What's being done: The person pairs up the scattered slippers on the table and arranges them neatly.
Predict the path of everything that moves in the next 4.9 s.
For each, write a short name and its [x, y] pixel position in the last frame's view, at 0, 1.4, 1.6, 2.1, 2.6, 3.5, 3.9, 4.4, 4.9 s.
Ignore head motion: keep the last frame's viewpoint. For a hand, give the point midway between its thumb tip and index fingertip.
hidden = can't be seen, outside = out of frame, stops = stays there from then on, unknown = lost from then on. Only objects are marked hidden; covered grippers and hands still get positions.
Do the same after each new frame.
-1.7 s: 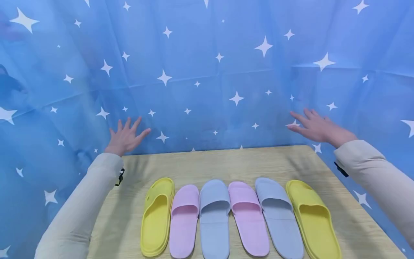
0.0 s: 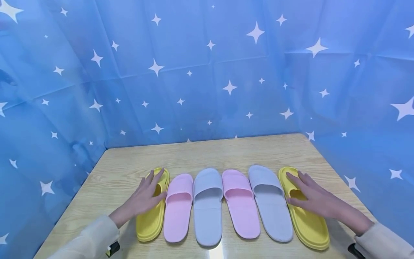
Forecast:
yellow slipper: [152, 204] [156, 180] [157, 177] [160, 170] [161, 168] [162, 169] [162, 167] [162, 166] [164, 162]
yellow slipper: [304, 207] [293, 179] [292, 175] [288, 168] [284, 164] [283, 164] [282, 163] [280, 159] [275, 154]
left hand: [169, 181] [171, 165] [171, 162] [173, 158] [174, 155] [170, 165] stops
right hand: [292, 186] [284, 165] [282, 162] [279, 155] [276, 151] [280, 163] stops

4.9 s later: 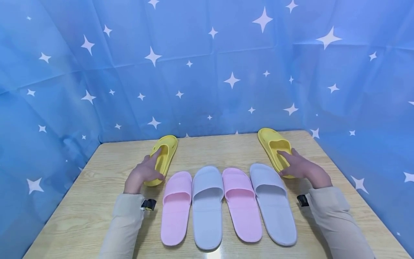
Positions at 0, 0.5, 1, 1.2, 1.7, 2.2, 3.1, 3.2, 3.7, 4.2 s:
yellow slipper: [161, 160] [165, 158] [174, 157] [179, 156] [186, 156] [192, 155] [209, 153] [211, 153] [224, 152] [235, 151]
left hand: [168, 164] [172, 161] [179, 159] [184, 158] [194, 158] [201, 157] [222, 155] [223, 155] [234, 154] [246, 152]

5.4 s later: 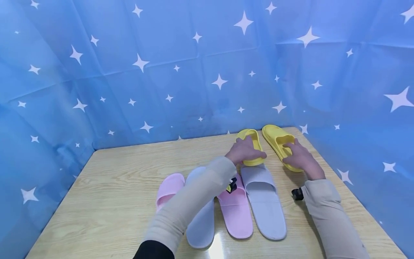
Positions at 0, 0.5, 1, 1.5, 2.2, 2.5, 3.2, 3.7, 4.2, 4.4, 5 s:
yellow slipper: [250, 147] [264, 146] [268, 147] stops
yellow slipper: [283, 147] [289, 147] stops
gray-blue slipper: [200, 207] [200, 207] [200, 207] [200, 207] [200, 207] [200, 207] [200, 207] [200, 208] [199, 207] [198, 208] [191, 206]
left hand: [263, 147] [278, 147] [284, 151] [285, 153] [264, 140] [239, 141] [218, 172] [216, 183] [217, 188] [216, 187] [209, 184]
right hand: [289, 153] [295, 153] [297, 153] [295, 153] [289, 146] [277, 145] [248, 174] [248, 178] [246, 181] [245, 181] [237, 183]

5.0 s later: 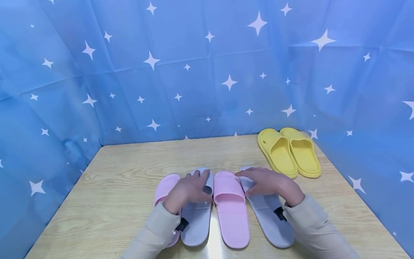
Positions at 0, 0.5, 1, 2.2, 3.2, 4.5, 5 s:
gray-blue slipper: [197, 206] [194, 201] [195, 196] [196, 195] [196, 192] [197, 187] [197, 186]
gray-blue slipper: [266, 206] [264, 205] [262, 199] [261, 197] [257, 188] [255, 180] [254, 179]
right hand: [245, 185] [246, 185] [247, 181] [249, 182] [247, 173] [250, 174] [255, 181]

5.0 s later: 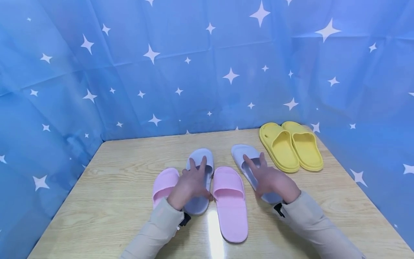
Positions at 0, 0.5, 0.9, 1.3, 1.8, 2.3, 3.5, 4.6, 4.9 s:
gray-blue slipper: [199, 181] [201, 176] [202, 174] [202, 172] [201, 167] [201, 164] [224, 153] [229, 151] [228, 151]
gray-blue slipper: [256, 173] [255, 169] [252, 166] [250, 165] [249, 160] [249, 160] [252, 151] stops
left hand: [214, 177] [213, 173] [212, 172] [212, 175] [211, 172] [212, 177] [237, 160] [242, 167] [241, 167]
right hand: [257, 176] [255, 171] [255, 170] [255, 176] [254, 173] [253, 173] [251, 161] [251, 164] [243, 163]

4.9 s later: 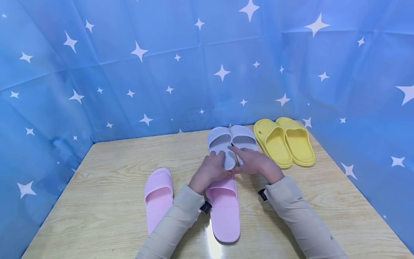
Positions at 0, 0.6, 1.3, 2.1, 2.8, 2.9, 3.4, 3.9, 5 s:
pink slipper: [223, 205] [223, 205] [223, 205] [223, 205] [212, 218] [210, 218] [210, 218] [206, 220] [196, 203]
left hand: [234, 165] [229, 168] [222, 170] [218, 167] [179, 177] [177, 179] [175, 182] [175, 179] [178, 184]
right hand: [237, 161] [233, 165] [234, 170] [230, 164] [205, 196] [204, 200] [197, 199] [196, 204] [190, 190]

